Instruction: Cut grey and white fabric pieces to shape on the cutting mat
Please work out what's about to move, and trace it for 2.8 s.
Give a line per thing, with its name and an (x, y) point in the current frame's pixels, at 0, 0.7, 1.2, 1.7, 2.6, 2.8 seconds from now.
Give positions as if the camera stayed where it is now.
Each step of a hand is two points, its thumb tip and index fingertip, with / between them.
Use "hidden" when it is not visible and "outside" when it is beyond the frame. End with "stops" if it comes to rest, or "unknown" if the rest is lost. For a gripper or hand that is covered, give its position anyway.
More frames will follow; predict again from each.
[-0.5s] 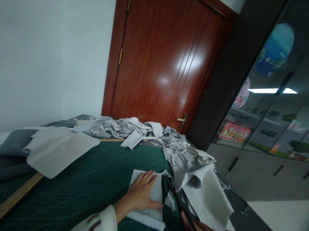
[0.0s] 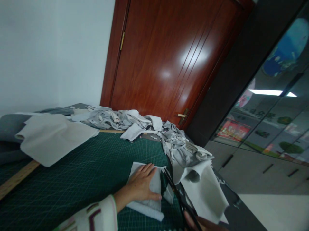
black scissors: hidden (178, 195) (175, 191) (176, 191) (174, 190) (173, 186)
left hand: (161, 202)/(157, 169) (160, 194)/(157, 168) (160, 192)/(157, 167) (160, 192)/(156, 167) (159, 196)/(156, 168) (160, 196)/(157, 168)

